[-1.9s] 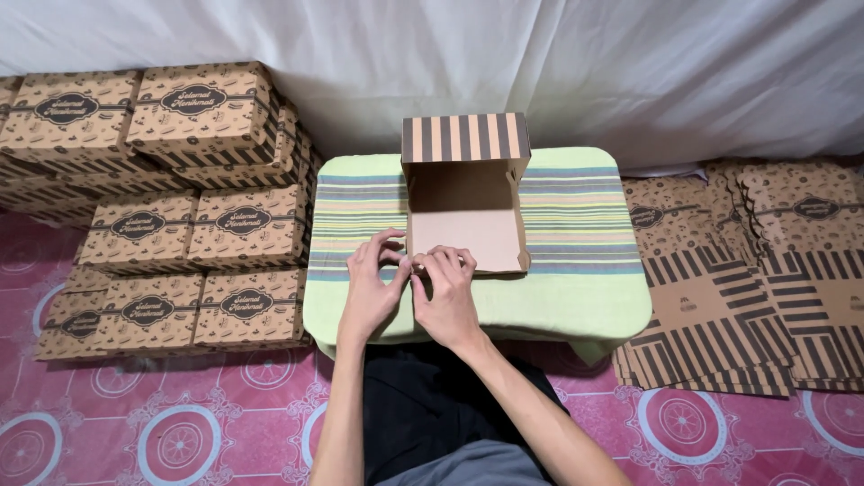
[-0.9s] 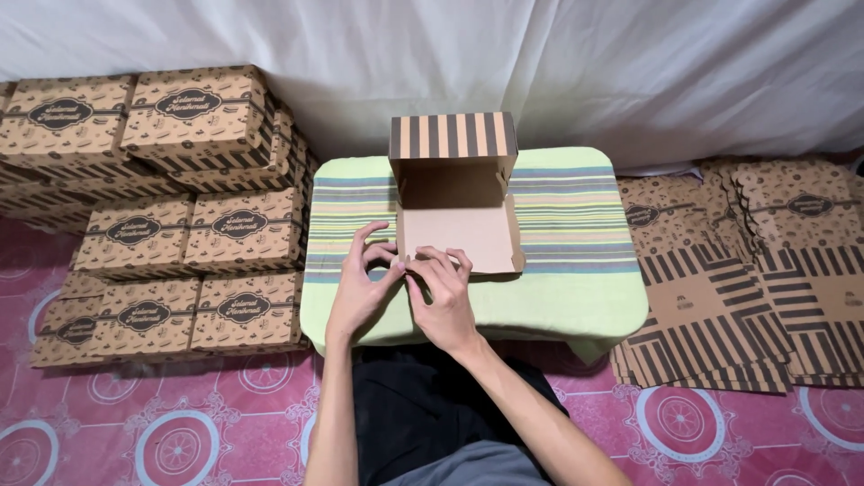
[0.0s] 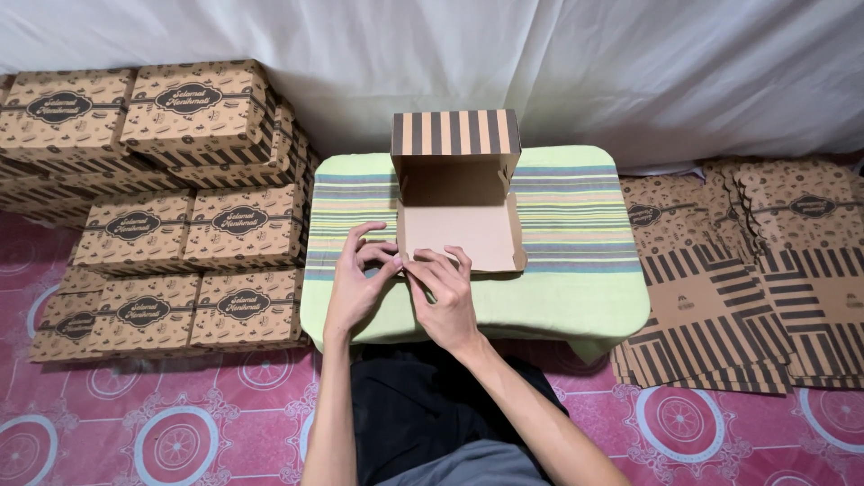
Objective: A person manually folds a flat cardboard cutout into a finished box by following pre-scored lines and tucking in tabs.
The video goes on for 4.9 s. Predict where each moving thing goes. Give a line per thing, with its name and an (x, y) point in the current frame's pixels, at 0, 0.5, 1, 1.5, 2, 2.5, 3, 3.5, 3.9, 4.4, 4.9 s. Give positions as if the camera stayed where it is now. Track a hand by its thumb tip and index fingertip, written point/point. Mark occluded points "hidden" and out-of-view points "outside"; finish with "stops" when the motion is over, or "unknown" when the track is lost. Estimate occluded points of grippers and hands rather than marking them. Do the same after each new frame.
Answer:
left hand: (403, 264)/(387, 228) (404, 263)/(384, 226) (402, 262)/(386, 229) (406, 265)/(395, 231) (397, 261)/(370, 217) (408, 258)/(409, 248) (412, 268)/(413, 259) (411, 266)/(413, 263) (404, 272)/(411, 263) (402, 270)/(412, 264) (404, 274)/(404, 258)
right hand: (407, 271)/(401, 265) (407, 271)/(402, 263) (409, 272)/(398, 263) (410, 272)/(401, 263) (409, 273)/(395, 265) (411, 271)/(401, 266) (413, 271)/(412, 273) (411, 269)/(425, 280) (425, 265)/(430, 276) (423, 266)/(427, 278) (423, 270)/(422, 267)

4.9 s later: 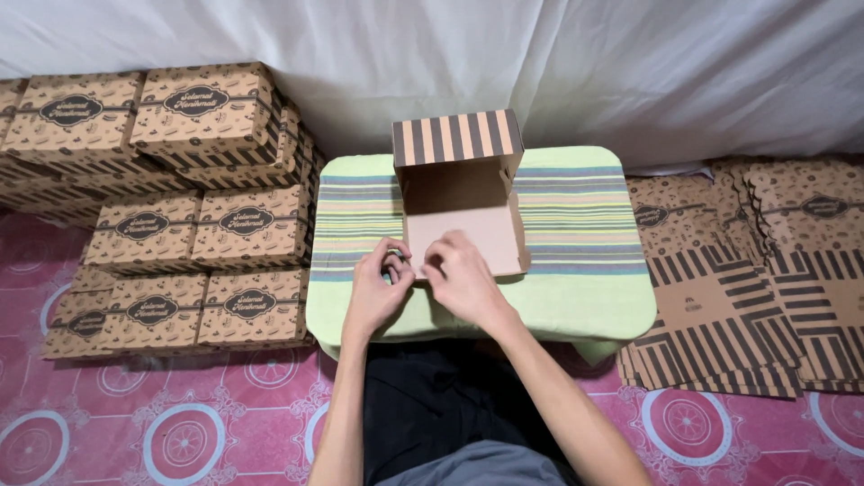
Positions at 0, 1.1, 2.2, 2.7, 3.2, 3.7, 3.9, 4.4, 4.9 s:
left hand: (410, 275)/(410, 259) (508, 282)/(502, 255) (521, 273)/(516, 265) (520, 274)/(517, 264) (520, 270)/(516, 259) (516, 270)/(513, 263) stops
right hand: (430, 271)/(429, 268) (532, 263)/(522, 258) (522, 269)/(516, 258) (523, 270)/(518, 258) (519, 270)/(518, 256) (517, 274)/(518, 260) (517, 273)/(519, 263) (514, 269)/(516, 259) (516, 265)/(517, 256)

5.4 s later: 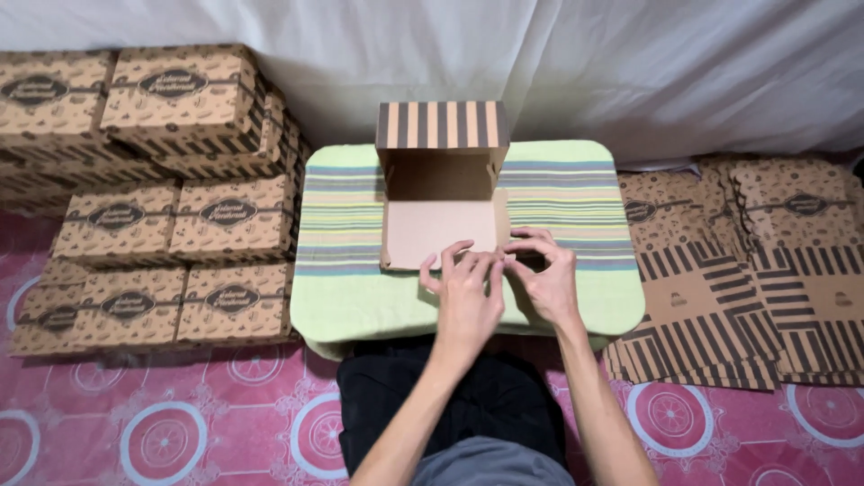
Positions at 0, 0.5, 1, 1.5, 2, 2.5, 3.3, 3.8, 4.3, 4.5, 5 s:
patterned brown cardboard box: (443, 193) (441, 191) (441, 191) (440, 192) (458, 189) (469, 187) (521, 205) (523, 212) (510, 217) (497, 216) (493, 222)
left hand: (500, 261)/(503, 262) (488, 263)/(490, 231) (487, 258)/(485, 217) (492, 254)/(494, 220) (340, 189)/(338, 178) (340, 200)/(341, 186) stops
right hand: (503, 261)/(504, 248) (498, 259)/(501, 246) (494, 254)/(497, 252) (500, 257)/(498, 258) (537, 236)/(541, 246) (575, 219)/(597, 204) (603, 88)/(597, 82) (617, 199)/(615, 105) (606, 240)/(590, 157) (575, 259)/(561, 177) (513, 280)/(543, 208)

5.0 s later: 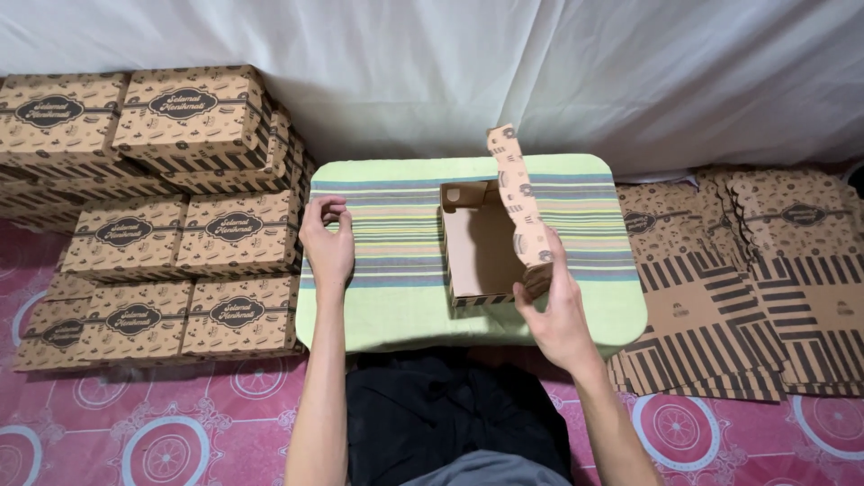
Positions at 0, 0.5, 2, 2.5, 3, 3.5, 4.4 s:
patterned brown cardboard box: (497, 235) (487, 236) (480, 239) (482, 242) stops
left hand: (344, 215)/(344, 202) (344, 216)/(345, 204) (435, 285)/(429, 245) (436, 295)/(436, 251) (440, 297)/(433, 248) (434, 288)/(434, 255) (431, 282)/(434, 256)
right hand: (517, 291)/(545, 221) (500, 300)/(495, 242) (548, 269)/(549, 234) (543, 280)/(550, 240) (557, 273)/(569, 250) (551, 277)/(553, 263) (549, 279)/(549, 259)

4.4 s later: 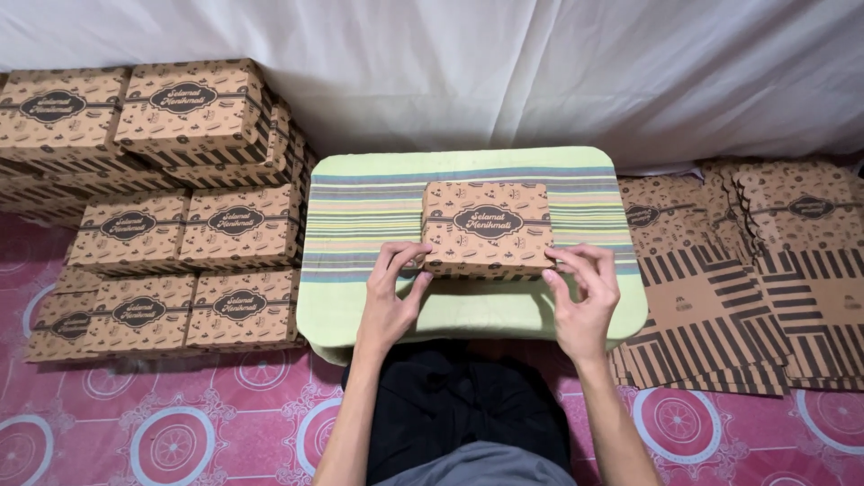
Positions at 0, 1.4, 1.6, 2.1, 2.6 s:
left hand: (431, 271)/(434, 245) (509, 246)/(486, 202) (536, 221)/(520, 181) (453, 189)/(452, 150) (448, 225)/(425, 192)
right hand: (549, 269)/(549, 249) (533, 217)/(529, 166) (535, 213)/(527, 167) (538, 203)/(537, 167) (529, 215)/(530, 181)

